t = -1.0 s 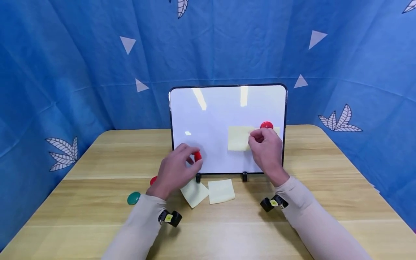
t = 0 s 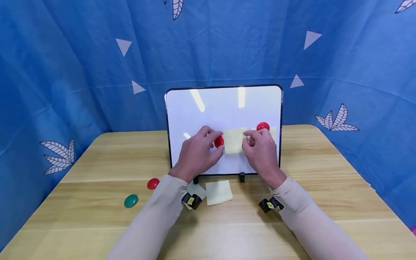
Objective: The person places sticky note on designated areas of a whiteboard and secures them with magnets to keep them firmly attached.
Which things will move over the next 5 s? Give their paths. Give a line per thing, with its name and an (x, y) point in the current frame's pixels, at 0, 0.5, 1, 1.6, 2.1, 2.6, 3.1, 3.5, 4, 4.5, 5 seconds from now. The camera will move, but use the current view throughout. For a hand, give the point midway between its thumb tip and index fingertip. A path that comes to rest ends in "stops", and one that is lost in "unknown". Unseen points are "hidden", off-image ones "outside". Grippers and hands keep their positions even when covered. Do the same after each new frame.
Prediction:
red round magnet: (219, 142) (224, 133) (232, 130) (239, 128) (243, 128) (243, 129) (241, 128) (239, 127) stops
left hand: (220, 142) (225, 134) (232, 129) (240, 128) (243, 128) (243, 130) (242, 128) (242, 129) (229, 138) (209, 154) (195, 157)
right hand: (241, 137) (242, 137) (244, 138) (244, 137) (244, 138) (243, 140) (243, 137) (244, 137) (240, 137) (229, 147) (222, 164)

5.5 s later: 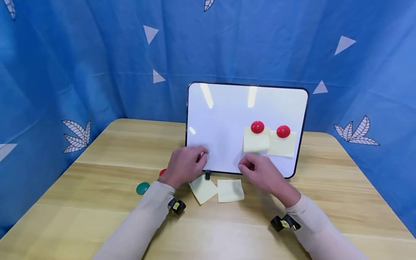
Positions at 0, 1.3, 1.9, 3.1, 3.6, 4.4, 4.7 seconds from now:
green round magnet: (143, 188) (143, 188) (143, 189) (150, 177) (151, 177) (152, 174) (155, 168)
pale yellow sticky note: (230, 191) (230, 191) (229, 191) (229, 192) (232, 199) (233, 193) (234, 189)
left hand: (204, 156) (151, 172) (144, 184) (147, 180) (148, 181) (151, 176) (154, 171)
right hand: (237, 169) (235, 185) (232, 189) (235, 188) (236, 189) (239, 185) (236, 180)

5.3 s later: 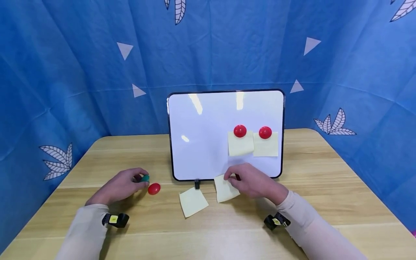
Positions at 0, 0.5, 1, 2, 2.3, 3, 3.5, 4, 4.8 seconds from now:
green round magnet: (145, 178) (146, 177) (147, 176) (152, 172) (154, 171) (159, 172) (160, 171) (163, 169) (169, 152)
pale yellow sticky note: (226, 188) (226, 185) (226, 181) (224, 170) (224, 165) (220, 154) (219, 148) (219, 139) (217, 136)
left hand: (146, 181) (146, 181) (147, 180) (152, 176) (153, 175) (157, 174) (159, 173) (164, 170) (169, 153)
right hand: (225, 182) (223, 180) (223, 176) (224, 166) (226, 161) (222, 149) (221, 141) (222, 134) (221, 134)

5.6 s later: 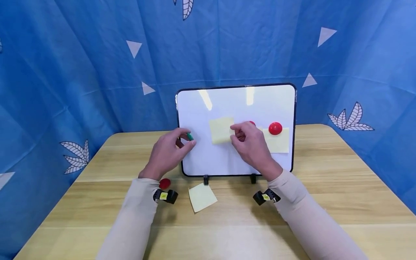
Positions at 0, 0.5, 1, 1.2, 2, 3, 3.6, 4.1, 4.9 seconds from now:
green round magnet: (190, 136) (201, 131) (210, 127) (213, 125) (223, 121) stops
left hand: (190, 139) (201, 132) (211, 127) (212, 126) (221, 121) (224, 122) (224, 122) (223, 122) (206, 140)

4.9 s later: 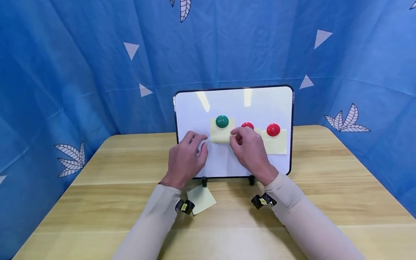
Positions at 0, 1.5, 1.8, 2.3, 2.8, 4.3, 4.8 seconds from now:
left hand: (203, 141) (175, 154) (169, 156) (163, 163) (157, 174) (158, 183) (158, 187)
right hand: (228, 137) (213, 169) (210, 182) (208, 193) (207, 201) stops

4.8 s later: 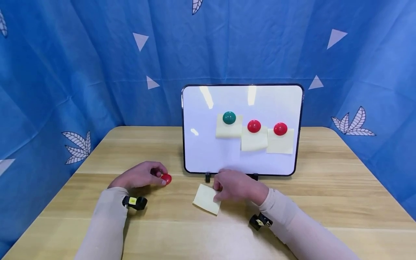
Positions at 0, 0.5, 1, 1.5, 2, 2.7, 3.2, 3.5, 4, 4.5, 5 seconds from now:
red round magnet: (166, 179) (167, 178) (167, 180) (166, 180) (166, 179) (165, 177) (164, 176) (163, 175) (165, 171) (165, 167) (170, 160)
pale yellow sticky note: (207, 199) (206, 200) (204, 197) (207, 188) (208, 187) (208, 185) (209, 184) (209, 184) (209, 181) (209, 180) (207, 171)
left hand: (163, 180) (163, 180) (165, 181) (164, 181) (163, 180) (162, 178) (162, 178) (162, 177) (163, 174) (164, 169) (169, 163)
right hand: (214, 197) (211, 196) (210, 192) (209, 183) (208, 180) (207, 178) (208, 177) (208, 177) (208, 174) (208, 173) (206, 166)

